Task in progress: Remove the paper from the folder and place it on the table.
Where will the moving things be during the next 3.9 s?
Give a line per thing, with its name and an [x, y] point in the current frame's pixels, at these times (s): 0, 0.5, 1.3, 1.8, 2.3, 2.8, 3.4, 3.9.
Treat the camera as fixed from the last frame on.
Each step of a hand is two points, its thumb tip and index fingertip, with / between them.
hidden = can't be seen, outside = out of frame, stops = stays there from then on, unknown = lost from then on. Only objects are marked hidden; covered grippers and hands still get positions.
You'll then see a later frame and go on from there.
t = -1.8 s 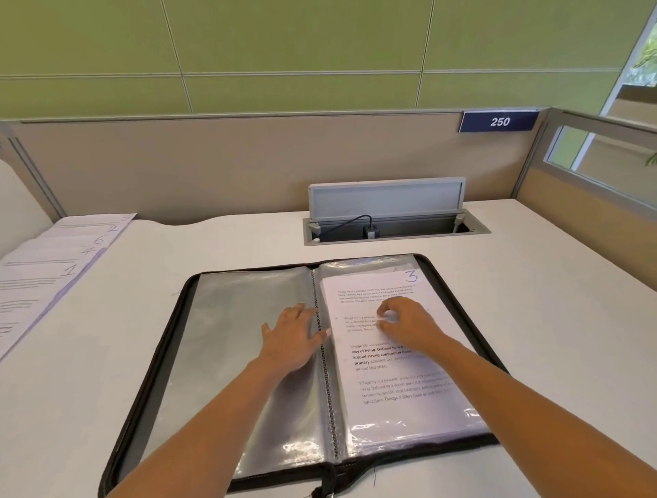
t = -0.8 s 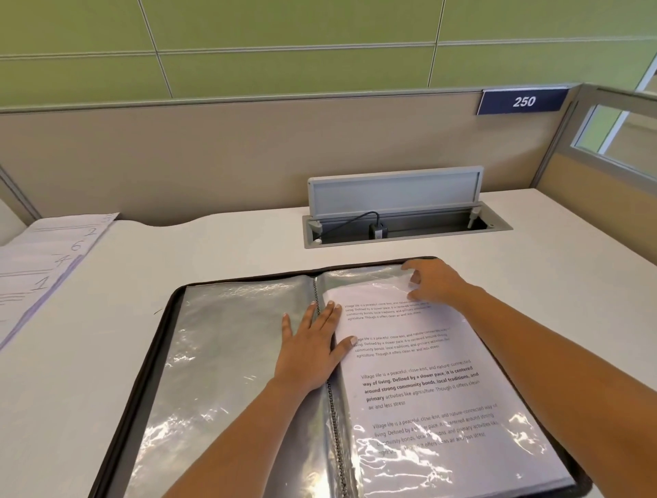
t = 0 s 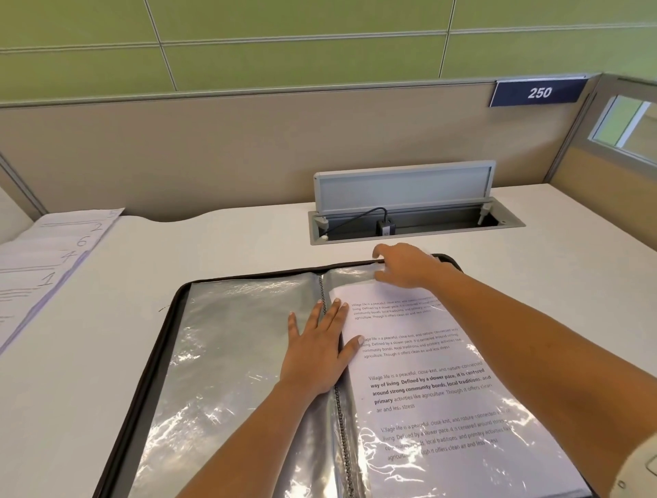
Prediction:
printed sheet marked 3: [433, 378] [432, 374] [408, 319] [408, 322] [398, 283] [390, 261] [374, 211] [356, 146]
clear plastic sleeve: [436, 372] [434, 369] [419, 342] stops
left hand: [363, 334]/[344, 297] [360, 337]/[345, 296] [359, 335]/[344, 295] [360, 335]/[346, 296] [339, 261]/[316, 244] [332, 233]/[329, 234] [321, 176]/[317, 173] [306, 109]/[299, 102]
right hand: [374, 269]/[376, 258] [385, 273]/[379, 280] [370, 236]/[371, 235] [408, 251]/[429, 237] [413, 204]/[419, 201] [408, 194]/[414, 190] [410, 189]/[408, 192] [404, 162]/[402, 162]

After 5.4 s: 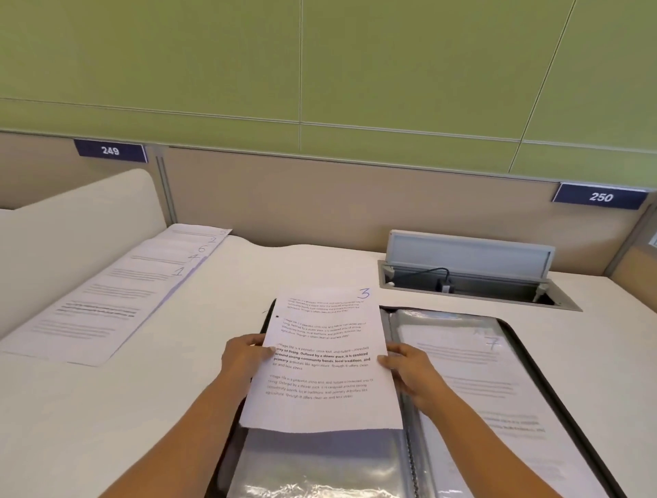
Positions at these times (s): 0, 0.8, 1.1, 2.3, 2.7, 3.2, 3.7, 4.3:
printed sheet marked 3: [325, 355] [150, 344] [131, 344] [118, 329] [118, 313] stops
clear plastic sleeve: [493, 406] [493, 406] [493, 406] [493, 406] [493, 406] [493, 406] [493, 406] [441, 398]
left hand: [275, 354]/[272, 342] [52, 316]/[55, 295] [80, 315]/[82, 302] [111, 340]/[116, 324] [214, 358]/[219, 340] [345, 389]/[332, 358] [348, 391]/[332, 361] [339, 372]/[331, 360]
right hand: [380, 360]/[376, 349] [154, 335]/[159, 329] [121, 338]/[132, 331] [157, 350]/[149, 352] [289, 355]/[286, 355] [472, 408]/[515, 399] [473, 408]/[522, 390] [453, 395]/[454, 374]

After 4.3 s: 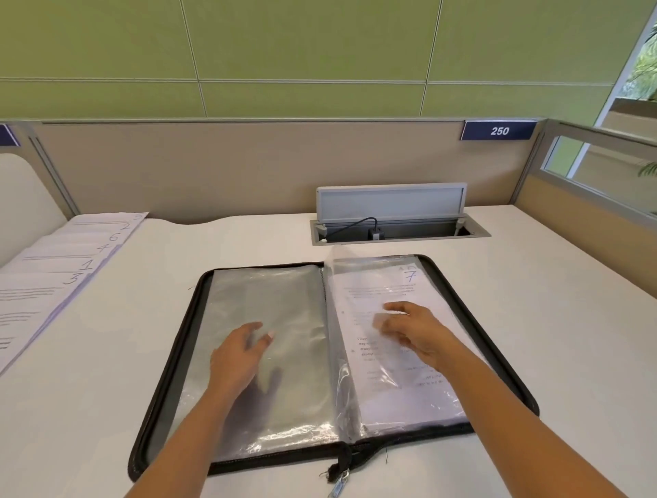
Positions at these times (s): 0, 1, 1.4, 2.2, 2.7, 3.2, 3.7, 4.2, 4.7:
printed sheet marked 7: [406, 344] [406, 344] [406, 344] [406, 344] [406, 344] [406, 344] [406, 340] [387, 296] [388, 302]
clear plastic sleeve: [375, 334] [267, 358] [257, 351] stops
clear plastic sleeve: hidden [409, 340] [409, 340] [409, 340] [407, 331] [406, 320] [402, 314] [386, 290] [386, 290]
left hand: [269, 329]/[262, 320] [283, 318]/[264, 296] [341, 309]/[326, 290] [351, 287]/[336, 257] [352, 290]/[346, 249] [349, 284]/[342, 256] [338, 281]/[328, 267] stops
right hand: [375, 326]/[377, 308] [305, 337]/[312, 351] [372, 289]/[373, 291] [393, 283]/[400, 256] [388, 273]/[384, 263] [374, 264]/[368, 267] [378, 279]/[376, 278] [368, 232]/[366, 234] [392, 251]/[411, 247]

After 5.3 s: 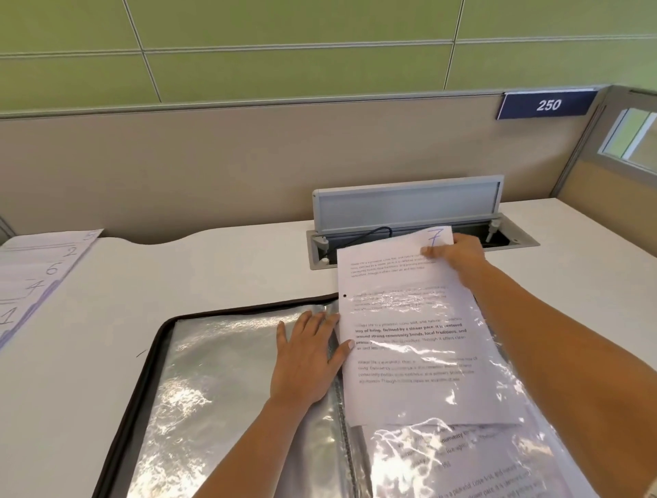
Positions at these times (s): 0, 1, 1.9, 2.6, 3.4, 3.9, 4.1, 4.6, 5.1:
printed sheet marked 7: [413, 327] [389, 219] [380, 354] [282, 496] outside outside outside outside outside
left hand: [348, 337]/[336, 309] [347, 337]/[333, 307] [287, 326]/[299, 339] [188, 442]/[186, 450] outside outside outside outside outside
right hand: [418, 253]/[430, 244] [423, 197]/[433, 195] [410, 311]/[404, 295] [380, 434]/[372, 416] outside outside outside outside outside

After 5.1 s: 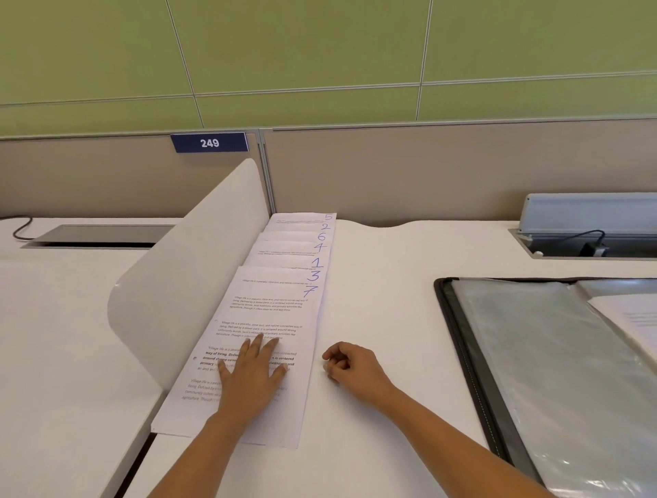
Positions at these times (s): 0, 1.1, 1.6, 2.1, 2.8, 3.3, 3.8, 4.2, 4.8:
printed sheet marked 7: [251, 357] [363, 346] stops
printed sheet marked 10: [633, 323] [633, 323] [633, 323] [633, 323] [633, 323] [633, 323] [633, 323] [633, 323] outside
clear plastic sleeve: [630, 320] [630, 320] outside outside [523, 384] [498, 372] stops
left hand: [284, 358]/[274, 331] [588, 378]/[554, 344] [605, 389]/[556, 361] [628, 317]/[611, 320] [601, 368]/[561, 326] [653, 343]/[606, 309] [654, 337]/[610, 301] outside/[610, 301] outside/[609, 302]
right hand: [330, 364]/[326, 362] outside outside outside outside outside outside outside outside

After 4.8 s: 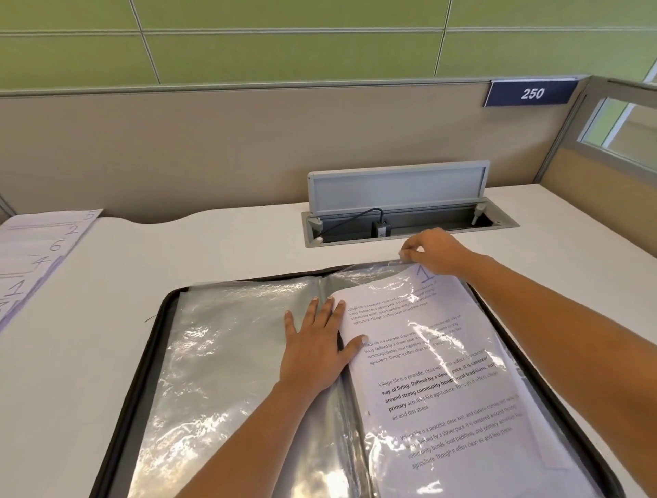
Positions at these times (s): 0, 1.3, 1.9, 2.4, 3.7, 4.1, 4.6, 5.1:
printed sheet marked 10: [436, 375] [407, 321] [402, 323] [391, 296] [410, 184] [356, 218] [311, 335] [65, 415]
left hand: [367, 333]/[342, 295] [368, 336]/[346, 293] [367, 334]/[346, 294] [367, 335]/[346, 293] [367, 335]/[347, 292] [259, 286]/[275, 288] [233, 353]/[241, 342] outside
right hand: [400, 251]/[399, 252] [394, 231]/[396, 216] [407, 249]/[425, 244] [403, 248]/[409, 243] [422, 187]/[429, 195] [382, 223]/[383, 216] [356, 294]/[353, 284] [206, 362]/[207, 341]

